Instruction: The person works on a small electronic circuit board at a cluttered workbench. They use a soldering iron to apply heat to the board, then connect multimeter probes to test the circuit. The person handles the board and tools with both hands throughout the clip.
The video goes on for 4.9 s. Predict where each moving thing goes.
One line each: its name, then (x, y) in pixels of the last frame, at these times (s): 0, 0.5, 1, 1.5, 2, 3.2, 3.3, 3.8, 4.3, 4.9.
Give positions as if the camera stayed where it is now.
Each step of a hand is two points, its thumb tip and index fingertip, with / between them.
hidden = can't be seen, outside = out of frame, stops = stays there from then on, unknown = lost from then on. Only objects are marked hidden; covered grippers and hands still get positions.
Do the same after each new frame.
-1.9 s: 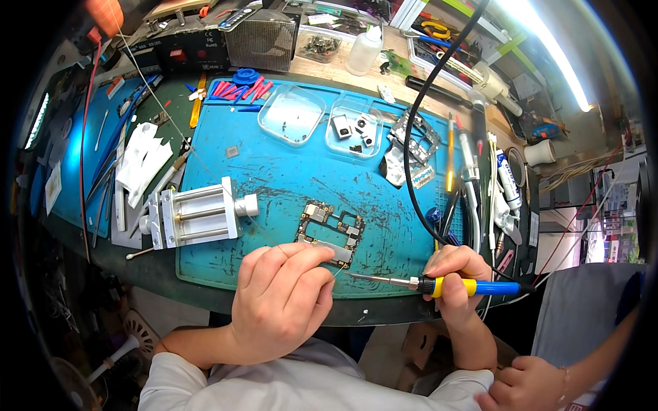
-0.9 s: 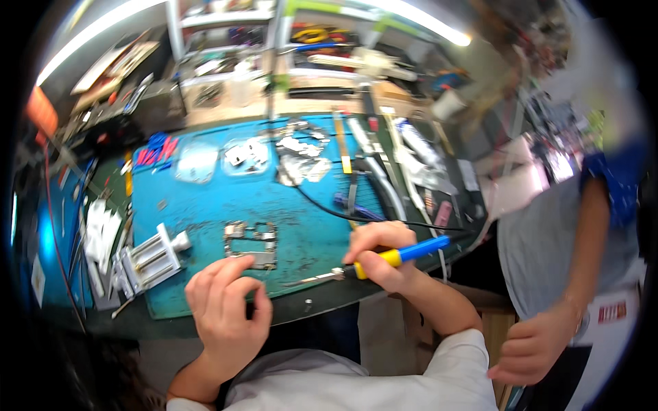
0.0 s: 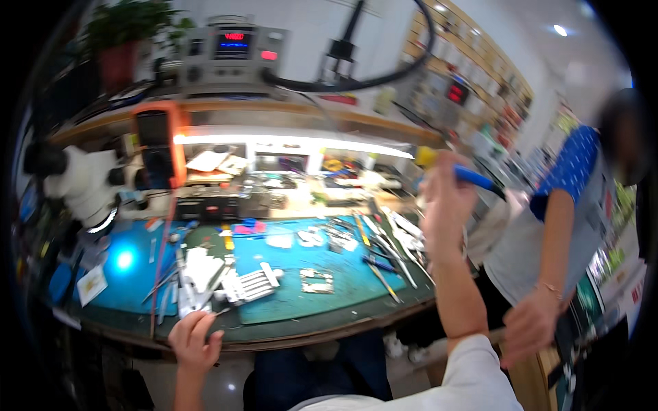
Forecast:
blue and yellow soldering iron: (458, 173) (389, 64) (374, 70) (351, 77) stops
left hand: (221, 331)/(210, 316) (213, 306)/(201, 291) (205, 313)/(195, 296) (195, 312)/(187, 294) (189, 307)/(183, 292) (178, 301)/(173, 289) (178, 300)/(172, 288) (182, 296)/(175, 283) (174, 298)/(167, 283) (193, 293)/(187, 278)
right hand: (439, 155)/(434, 157) (372, 59)/(383, 67) (356, 69)/(370, 78) (336, 120)/(337, 119) (432, 144)/(440, 134) (467, 154)/(464, 149) (467, 171)/(464, 167) (450, 234)/(449, 228) (432, 149)/(447, 131) (419, 127)/(440, 113)

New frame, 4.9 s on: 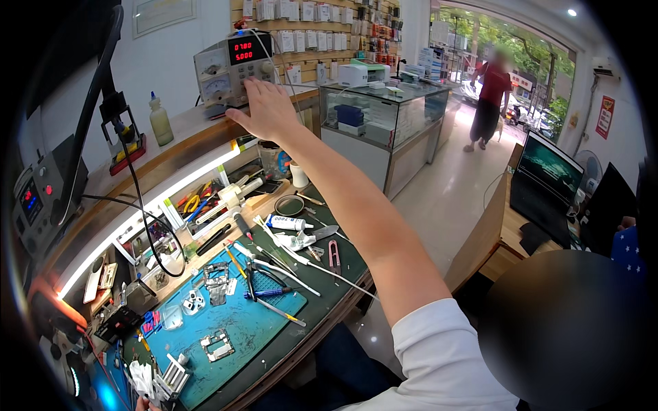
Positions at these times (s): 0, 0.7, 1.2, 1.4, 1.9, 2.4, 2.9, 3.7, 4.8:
small phone circuit board: (217, 345) (217, 345) (217, 345) (217, 345) (217, 345) (214, 343) (207, 348) (218, 337) (207, 337)
red and black test probe leads: (368, 237) (368, 237) (368, 237) (368, 237) (368, 237) (368, 237) (386, 237) (399, 285) (410, 280)
left hand: (153, 400)/(141, 391) (152, 406)/(142, 399) (149, 409)/(141, 403) (151, 408)/(141, 400) (220, 361)/(203, 324) (221, 361)/(209, 327) (198, 343)/(199, 335) (205, 332)/(204, 320) (193, 332)/(196, 319)
right hand: (228, 115)/(248, 81) (240, 123)/(255, 91) (289, 142)/(289, 130) (348, 190)/(343, 181) (303, 259)/(301, 249) (286, 257)/(289, 252) (377, 234)/(383, 227) (403, 303)/(401, 291) (400, 280)/(400, 274)

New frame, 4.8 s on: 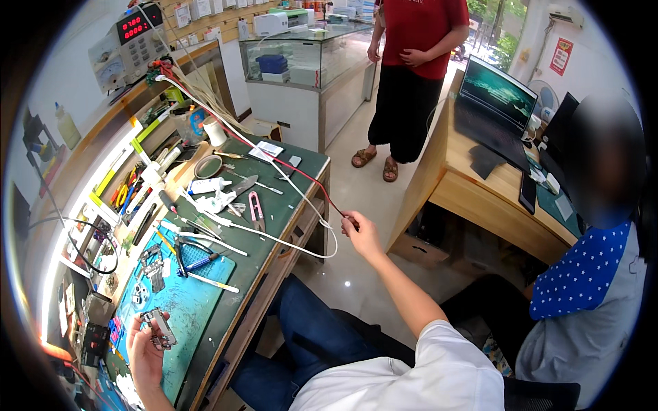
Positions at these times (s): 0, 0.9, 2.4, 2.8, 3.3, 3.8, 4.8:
small phone circuit board: (158, 329) (146, 318) (145, 316) (144, 316) (145, 317) (140, 309) (158, 320)
red and black test probe leads: (350, 220) (174, 346) (129, 300) (130, 300) (130, 300) (128, 308) (165, 318)
left hand: (146, 328)/(146, 313) (142, 320)/(142, 304) (154, 314)/(152, 301) (154, 314)/(152, 303) (154, 314)/(152, 299) (142, 312)/(147, 296) (177, 321)/(159, 302)
right hand: (342, 221)/(341, 215) (196, 334)/(177, 333) (162, 296)/(162, 289) (162, 296)/(163, 288) (162, 295)/(162, 288) (162, 301)/(159, 294) (200, 307)/(188, 302)

